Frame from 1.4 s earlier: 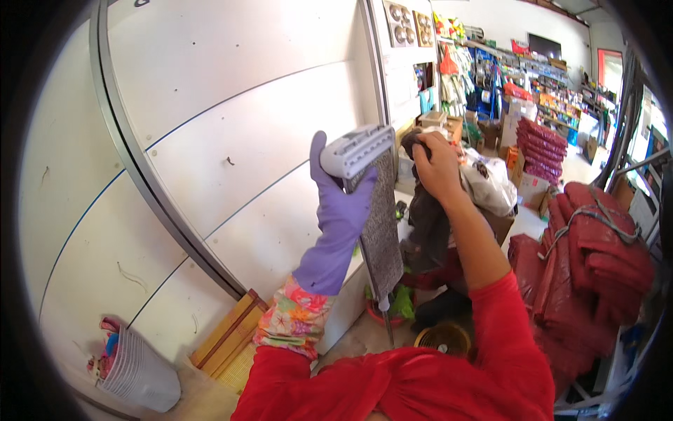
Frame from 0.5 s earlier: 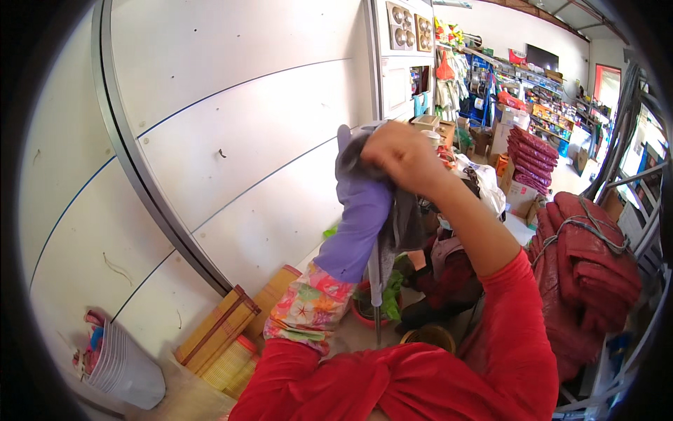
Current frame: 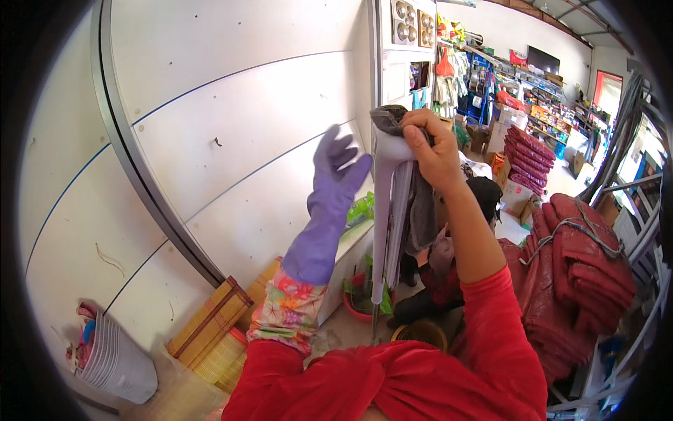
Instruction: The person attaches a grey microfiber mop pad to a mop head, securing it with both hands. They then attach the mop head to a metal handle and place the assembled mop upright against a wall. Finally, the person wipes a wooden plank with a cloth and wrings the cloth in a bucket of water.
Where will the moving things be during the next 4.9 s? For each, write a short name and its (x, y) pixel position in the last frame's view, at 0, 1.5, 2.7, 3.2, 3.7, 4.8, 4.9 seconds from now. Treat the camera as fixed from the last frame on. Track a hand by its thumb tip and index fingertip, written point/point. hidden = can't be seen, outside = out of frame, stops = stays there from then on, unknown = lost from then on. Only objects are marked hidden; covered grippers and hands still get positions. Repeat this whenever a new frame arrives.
flat mop with metal handle: (387, 216) (369, 197) (373, 198) (376, 204) (373, 188) (353, 217) (355, 216)
dark grey cloth: (419, 189) (387, 208) (382, 224) (380, 245) (383, 206) (400, 220) (388, 196)
left hand: (367, 160)/(334, 131) (366, 175)/(366, 166) (363, 176)/(371, 162) (358, 171)/(356, 166) (358, 171)/(353, 168) (331, 169)/(323, 164) (333, 168)/(328, 163)
right hand: (406, 130)/(406, 128) (381, 168)/(410, 131) (374, 183)/(401, 149) (363, 248)/(370, 228) (361, 215)/(368, 194) (407, 217)/(400, 214) (399, 195)/(394, 181)

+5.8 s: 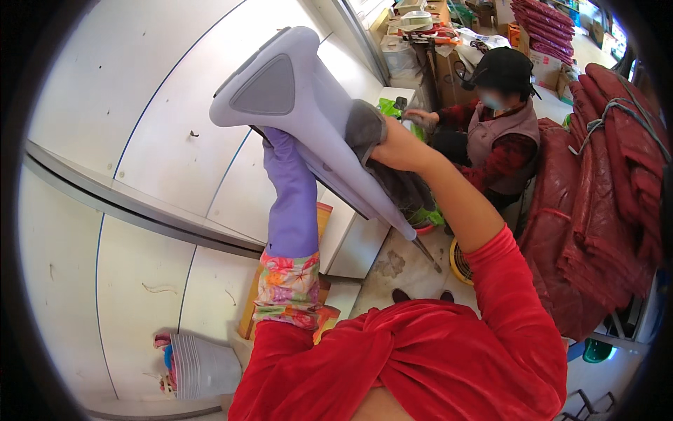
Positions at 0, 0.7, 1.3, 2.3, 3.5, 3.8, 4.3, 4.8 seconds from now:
flat mop with metal handle: (334, 153) (354, 122) (352, 130) (350, 143) (292, 185) (289, 184) (301, 181) (298, 183)
grey microfiber mop pad: (328, 189) (285, 112) (282, 112) (322, 170) (291, 181) (287, 180) (299, 175) (295, 179)
dark grey cloth: (376, 153) (408, 177) (374, 187) (411, 222) (377, 252) (384, 241) (425, 216) (386, 237)
left hand: (266, 123)/(281, 115) (314, 99)/(302, 92) (309, 99)/(288, 101) (291, 107)/(280, 102) (264, 189)/(266, 171) (259, 188)/(269, 166) (267, 182)/(277, 158) (265, 182)/(273, 162)
right hand: (359, 148)/(349, 128) (352, 180)/(351, 149) (384, 182)/(373, 162) (410, 228)/(409, 216) (359, 242)/(350, 228) (395, 219)/(389, 204) (368, 237)/(359, 195) (375, 222)/(360, 199)

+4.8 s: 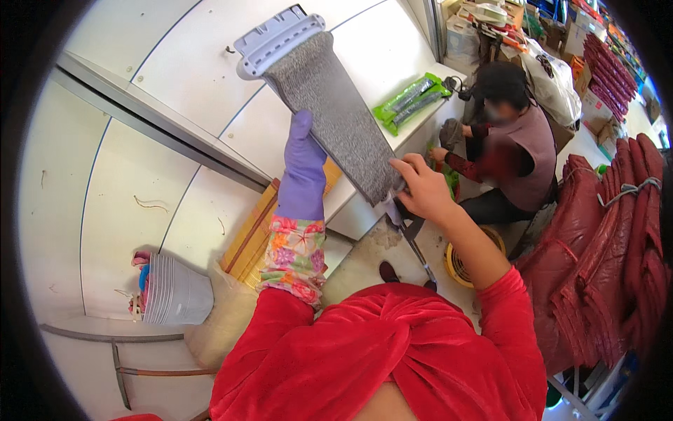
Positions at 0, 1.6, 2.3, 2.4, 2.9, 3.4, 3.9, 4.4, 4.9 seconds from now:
flat mop with metal handle: (336, 126) (364, 152) (364, 151) (365, 151) (361, 133) (365, 135) (359, 132) (364, 143) (358, 116)
grey microfiber mop pad: (334, 121) (356, 119) (356, 112) (357, 112) (371, 123) (371, 128) (366, 137) (382, 138) (378, 163)
dark grey cloth: (408, 210) (436, 185) (439, 192) (440, 192) (452, 148) (425, 128) (428, 137) (434, 147) (430, 190)
left hand: (303, 114)/(314, 96) (332, 111)/(325, 85) (330, 106)/(326, 85) (329, 106)/(326, 85) (343, 111)/(339, 83) (310, 86)/(329, 57) (277, 26)/(271, 6) (330, 51)/outside (304, 45)/(291, 6)
right hand: (401, 191)/(394, 163) (439, 124)/(443, 121) (441, 123)/(440, 130) (440, 124)/(440, 132) (417, 76)/(428, 66) (363, 40)/(380, 43) (357, 57)/(387, 58) (371, 44)/(400, 39) (405, 140)/(403, 121)

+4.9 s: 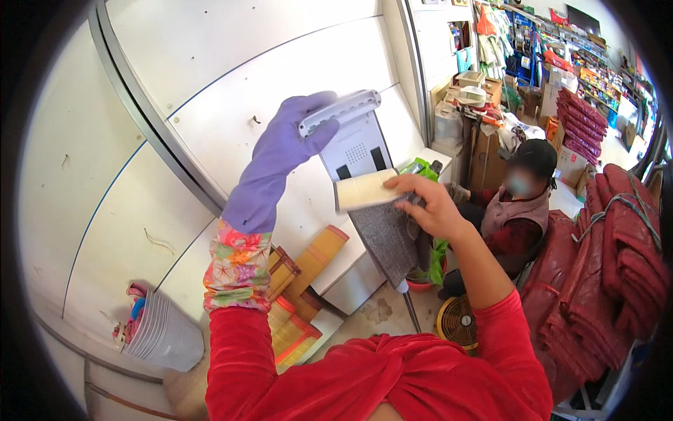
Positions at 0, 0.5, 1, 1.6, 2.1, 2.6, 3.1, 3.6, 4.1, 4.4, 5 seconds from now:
flat mop with metal handle: (368, 184) (351, 193) (364, 189) (376, 190) (371, 184) (370, 185) (378, 190) (384, 183) (386, 183) (389, 185) (390, 189)
grey microfiber mop pad: (381, 219) (411, 271) (443, 268) (370, 185) (397, 226) (446, 215) (389, 179) stops
dark grey cloth: (419, 237) (452, 313) (472, 255) (414, 178) (432, 248) (464, 245) (432, 194) (431, 193) (435, 194) (433, 188) (447, 286)
left hand: (338, 131)/(329, 100) (316, 128)/(310, 104) (328, 123)/(324, 97) (336, 128)/(338, 96) (342, 123)/(338, 95) (339, 119)/(341, 97) (349, 118)/(363, 93) (340, 120)/(373, 102) (344, 121)/(366, 112) (344, 118)/(362, 110) (345, 115)/(360, 103)
right hand: (400, 202)/(399, 188) (444, 295)/(445, 286) (451, 224)/(452, 213) (377, 115)/(384, 99) (441, 180)/(439, 169) (468, 157)/(466, 150) (400, 103)/(407, 99) (390, 98)/(401, 94) (388, 97)/(403, 94) (403, 114)/(416, 106) (422, 247)/(419, 237)

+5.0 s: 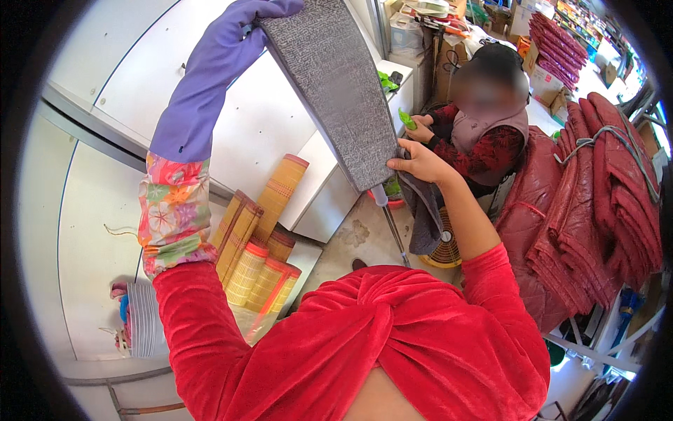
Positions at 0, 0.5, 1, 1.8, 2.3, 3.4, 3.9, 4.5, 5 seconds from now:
flat mop with metal handle: (336, 103) (331, 97) (334, 95) (337, 99) (336, 110) (345, 107) (363, 101) (371, 94) (375, 101)
grey microfiber mop pad: (339, 93) (332, 87) (331, 89) (334, 89) (328, 88) (340, 95) (365, 89) (374, 85) (376, 94)
dark grey cloth: (423, 208) (398, 189) (407, 212) (430, 185) (395, 180) (433, 164) (420, 103) (426, 130) (426, 134)
left hand: (268, 27)/(284, 9) (266, 29)/(279, 12) (265, 32)/(276, 18) (274, 35)/(281, 18) (286, 99)/(271, 79) (349, 124)/(329, 93) (354, 110)/(326, 79) (348, 75)/(314, 47) (364, 84)/(339, 43)
right hand: (388, 166)/(383, 154) (380, 165)/(380, 150) (374, 167)/(381, 154) (373, 150)/(371, 133) (374, 146)/(375, 130) (389, 91)/(375, 49) (400, 36)/(402, 29) (396, 49)/(398, 35) (399, 50)/(396, 32)

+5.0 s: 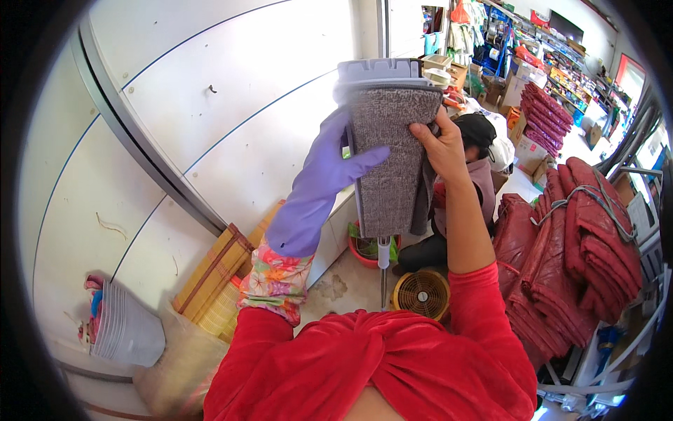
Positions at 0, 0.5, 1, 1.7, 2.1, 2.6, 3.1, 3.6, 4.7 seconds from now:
flat mop with metal handle: (387, 163) (391, 159) (385, 159) (366, 154) (367, 158) (366, 163) (365, 153) (361, 158) (358, 148)
grey microfiber mop pad: (389, 158) (393, 152) (386, 151) (365, 149) (372, 157) (368, 158) (365, 147) (361, 154) (353, 142)
dark grey cloth: (423, 195) (425, 197) (424, 196) (402, 264) (405, 263) (408, 267) (393, 246) (405, 269) (402, 257)
left hand: (384, 149)/(368, 111) (370, 127)/(361, 114) (380, 119)/(367, 103) (360, 109)/(347, 99) (368, 107)/(347, 98) (361, 104)/(340, 99) (363, 103)/(343, 98) (354, 101)/(335, 96) (348, 101)/(341, 97)
right hand: (412, 124)/(412, 109) (406, 115)/(422, 110) (401, 113)/(431, 93) (389, 220)/(396, 206) (415, 229)/(398, 213) (395, 228)/(390, 219) (383, 216)/(385, 209) (388, 226)/(390, 219) (379, 222)/(387, 219)

